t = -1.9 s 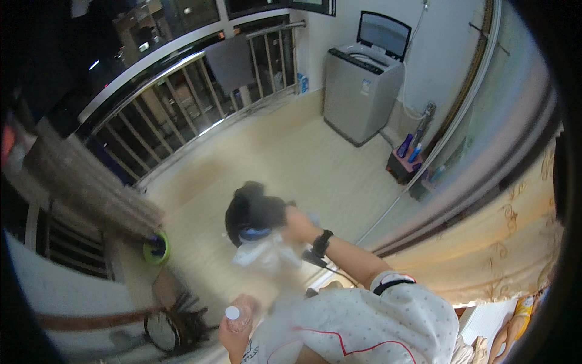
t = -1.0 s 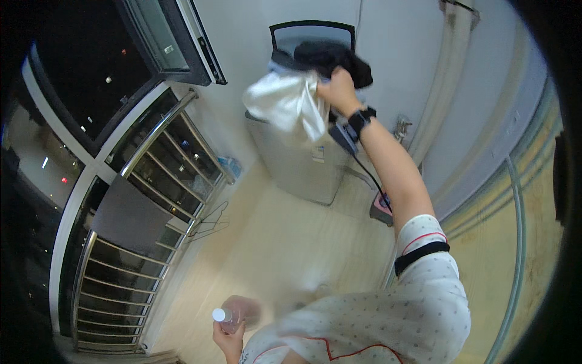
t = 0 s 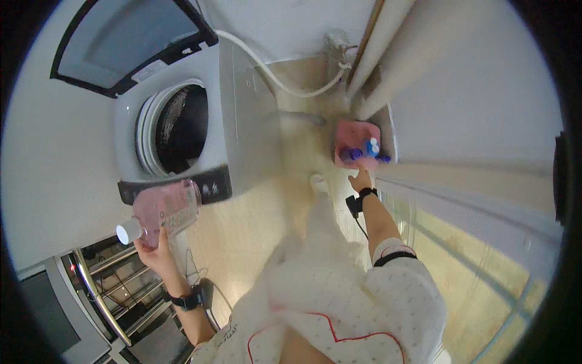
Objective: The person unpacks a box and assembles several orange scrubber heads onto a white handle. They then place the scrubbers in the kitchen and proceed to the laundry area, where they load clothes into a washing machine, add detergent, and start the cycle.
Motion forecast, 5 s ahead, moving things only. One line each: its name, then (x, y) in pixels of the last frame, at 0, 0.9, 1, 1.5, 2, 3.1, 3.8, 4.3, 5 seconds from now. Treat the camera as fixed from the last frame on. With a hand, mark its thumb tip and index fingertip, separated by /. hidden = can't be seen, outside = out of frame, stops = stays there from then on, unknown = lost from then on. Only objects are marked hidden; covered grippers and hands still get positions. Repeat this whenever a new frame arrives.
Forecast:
pink Dettol bottle: (166, 209) (180, 206) (178, 200) (172, 199) (174, 202) (169, 210) (179, 186) (177, 184) (189, 157)
white bottle cap: (128, 232) (148, 238) (153, 226) (160, 209) (157, 221) hidden (171, 196) (168, 188) (180, 125)
purple detergent bottle: (351, 155) (326, 108) (299, 92) (228, 96) (243, 108) (353, 128) (325, 146) stops
left hand: (161, 230)/(139, 224) (181, 227)/(160, 226) (183, 216)/(161, 216) (185, 208)/(164, 207) (184, 214)/(163, 213) (158, 235)/(135, 236) (195, 196)/(167, 193) (192, 194)/(166, 190) (182, 185)/(158, 163)
right hand: (349, 177)/(359, 165) (334, 98)/(336, 77) (298, 77)/(297, 55) (202, 100)/(201, 86) (218, 100)/(216, 82) (345, 143)/(350, 126) (264, 296)/(242, 342) (213, 353)/outside (201, 171)/(199, 147)

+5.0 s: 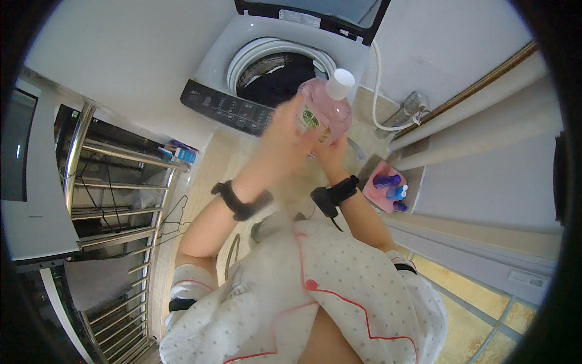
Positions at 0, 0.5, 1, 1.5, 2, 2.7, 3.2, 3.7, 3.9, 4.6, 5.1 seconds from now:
pink Dettol bottle: (323, 113) (337, 108) (339, 92) (337, 93) (337, 95) (333, 82) (340, 82) (350, 85) (349, 82) (357, 95) (348, 97)
white bottle cap: (340, 83) (340, 43) (345, 60) hidden hidden (317, 54) (325, 53) (352, 62) (348, 60) (350, 76) (360, 64)
left hand: (312, 131)/(298, 95) (324, 59)/(335, 33) (348, 62)/(341, 55) (338, 54)/(325, 56) (340, 70)/(330, 63) (353, 79)/(311, 57) (352, 81)/(319, 57) (364, 103)/(343, 64) (361, 104)/(348, 63) (369, 96)/(338, 67) (367, 78)/(365, 61)
right hand: (309, 132)/(323, 112) (348, 124)/(345, 96) (339, 110)/(339, 83) (330, 107)/(331, 81) (329, 108)/(331, 82) (331, 107)/(336, 77) (318, 61)/(326, 51) (347, 77)/(344, 68) (356, 70)/(337, 59) (343, 114)/(356, 86) (347, 112)/(351, 87)

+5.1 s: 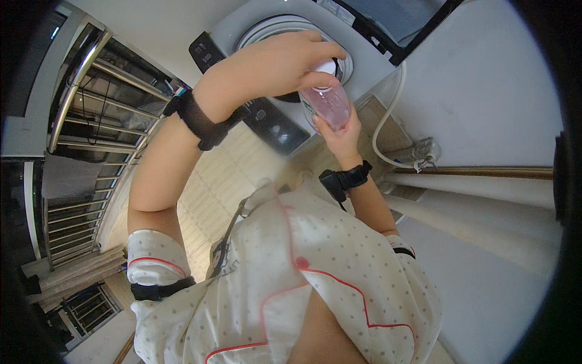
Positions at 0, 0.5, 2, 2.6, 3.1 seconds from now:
pink Dettol bottle: (326, 103) (327, 94) (374, 68) (358, 40) (330, 84)
white bottle cap: (325, 67) (271, 29) (234, 107) (249, 50) (317, 13)
left hand: (324, 86)/(337, 66) (284, 34)/(277, 25) (239, 113)/(230, 100) (256, 58)/(247, 41) (309, 25)/(320, 8)
right hand: (315, 118)/(336, 93) (320, 115)/(338, 91) (374, 67)/(372, 53) (356, 52)/(362, 32) (320, 104)/(342, 81)

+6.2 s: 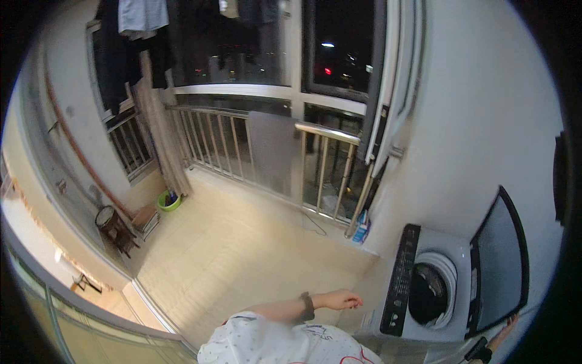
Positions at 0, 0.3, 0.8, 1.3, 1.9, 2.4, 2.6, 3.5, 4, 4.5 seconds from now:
washing machine lid: (498, 264) (458, 279) (435, 281) stops
left hand: (355, 303)/(360, 304) (369, 304)/(374, 305) (370, 288)/(376, 287) (387, 256)/(396, 249) (398, 243)/(398, 244) (395, 243)/(402, 243) (401, 245)/(400, 246) (392, 244)/(403, 242) (390, 250)/(404, 241) (387, 254)/(404, 241)
right hand: (511, 321)/(515, 316) (447, 339)/(447, 335) (392, 325)/(403, 315) (379, 309)/(392, 307) (376, 312)/(392, 306) (375, 313)/(393, 306) (374, 315)/(393, 306) (377, 314)/(393, 305) (378, 309)/(392, 298) (377, 300)/(389, 291)

